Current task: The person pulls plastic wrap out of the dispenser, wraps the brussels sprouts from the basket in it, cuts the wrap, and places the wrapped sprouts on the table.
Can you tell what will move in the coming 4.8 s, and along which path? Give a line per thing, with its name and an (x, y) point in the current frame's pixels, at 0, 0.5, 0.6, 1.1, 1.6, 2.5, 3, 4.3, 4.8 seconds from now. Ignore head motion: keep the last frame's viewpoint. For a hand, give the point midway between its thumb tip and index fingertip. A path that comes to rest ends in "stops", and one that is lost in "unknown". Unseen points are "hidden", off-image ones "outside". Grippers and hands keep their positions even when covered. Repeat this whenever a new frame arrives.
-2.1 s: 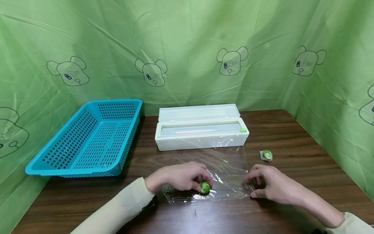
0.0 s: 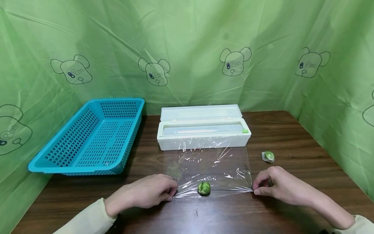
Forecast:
green brussels sprout: (204, 189) (204, 189) (204, 189) (205, 183) (205, 179) (205, 178) (205, 176) (205, 171) (203, 169)
clear plastic wrap sheet: (209, 172) (208, 168) (208, 167) (207, 165) (207, 164) (205, 161) (205, 159) (205, 155) (204, 153)
left hand: (169, 201) (169, 194) (169, 193) (169, 185) (169, 180) (202, 182) (202, 179) (205, 173) (203, 173)
right hand: (255, 195) (255, 191) (255, 189) (251, 184) (250, 179) (208, 182) (206, 179) (205, 173) (203, 171)

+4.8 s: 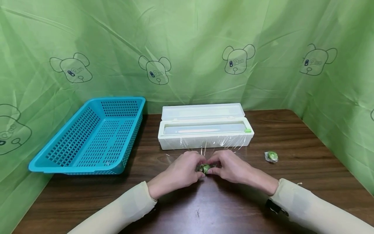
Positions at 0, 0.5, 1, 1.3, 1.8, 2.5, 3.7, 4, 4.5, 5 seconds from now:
green brussels sprout: (205, 169) (206, 166) (205, 163) (203, 161) (203, 158) stops
clear plastic wrap sheet: (206, 153) (206, 151) (206, 149) (204, 148) (204, 147) (203, 146) (221, 150) stops
left hand: (204, 174) (203, 170) (204, 164) (203, 164) (202, 162) (201, 157) (224, 140) (243, 129) (249, 129) (251, 129)
right hand: (205, 171) (205, 168) (206, 165) (205, 162) (205, 159) (205, 157) (243, 134) (247, 130) (245, 131) (245, 134)

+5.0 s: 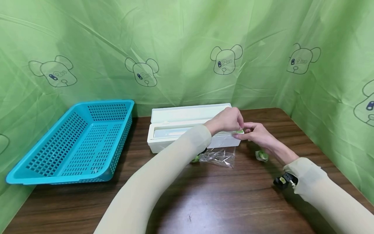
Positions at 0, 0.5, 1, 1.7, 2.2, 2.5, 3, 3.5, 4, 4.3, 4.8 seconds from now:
green slide cutter tab: (239, 132) (239, 131) (240, 131) (239, 132) (234, 132) (230, 132) (224, 133) (220, 132) (209, 133) (202, 134) (193, 134)
left hand: (241, 129) (241, 129) (240, 130) (240, 133) (234, 133) (231, 133) (224, 133) (220, 134) (208, 135) (201, 135) (192, 135)

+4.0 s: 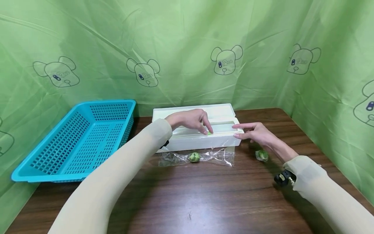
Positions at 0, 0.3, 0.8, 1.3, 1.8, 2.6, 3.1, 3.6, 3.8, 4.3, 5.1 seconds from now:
green slide cutter tab: (209, 133) (203, 134) (194, 134) (180, 135) (170, 136) (164, 136) (160, 137) (159, 137) (159, 137) (157, 137) (154, 137)
left hand: (209, 134) (202, 135) (193, 135) (179, 136) (168, 137) (161, 138) (158, 138) (157, 139) (156, 138) (155, 138) (151, 137)

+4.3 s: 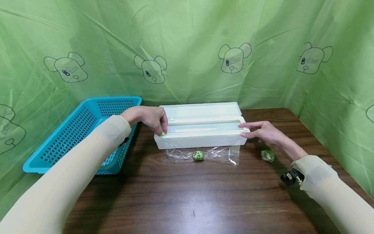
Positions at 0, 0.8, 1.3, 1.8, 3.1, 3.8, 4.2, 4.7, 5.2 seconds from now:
left hand: (160, 135) (156, 133) (164, 136) (164, 137) (162, 142) (162, 142) (162, 145) (161, 148) (161, 152)
right hand: (241, 131) (241, 131) (240, 131) (240, 133) (241, 136) (240, 134) (239, 137) (239, 141) (240, 148)

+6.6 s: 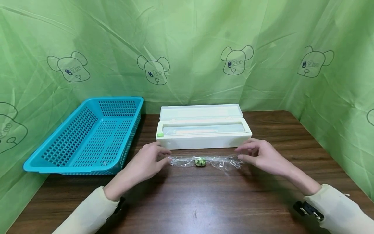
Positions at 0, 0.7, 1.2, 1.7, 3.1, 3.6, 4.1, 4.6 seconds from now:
green brussels sprout: (200, 162) (201, 161) (200, 161) (199, 165) (198, 175) stops
clear plastic wrap sheet: (203, 162) (201, 162) (201, 162) (201, 167) (207, 188) (206, 189) (202, 180) (198, 168)
left hand: (172, 159) (195, 162) (193, 167) (188, 168) (192, 168) (198, 173) (198, 174) (199, 179)
right hand: (235, 157) (205, 163) (205, 166) (204, 174) (212, 184) (207, 194) (205, 186) (202, 179)

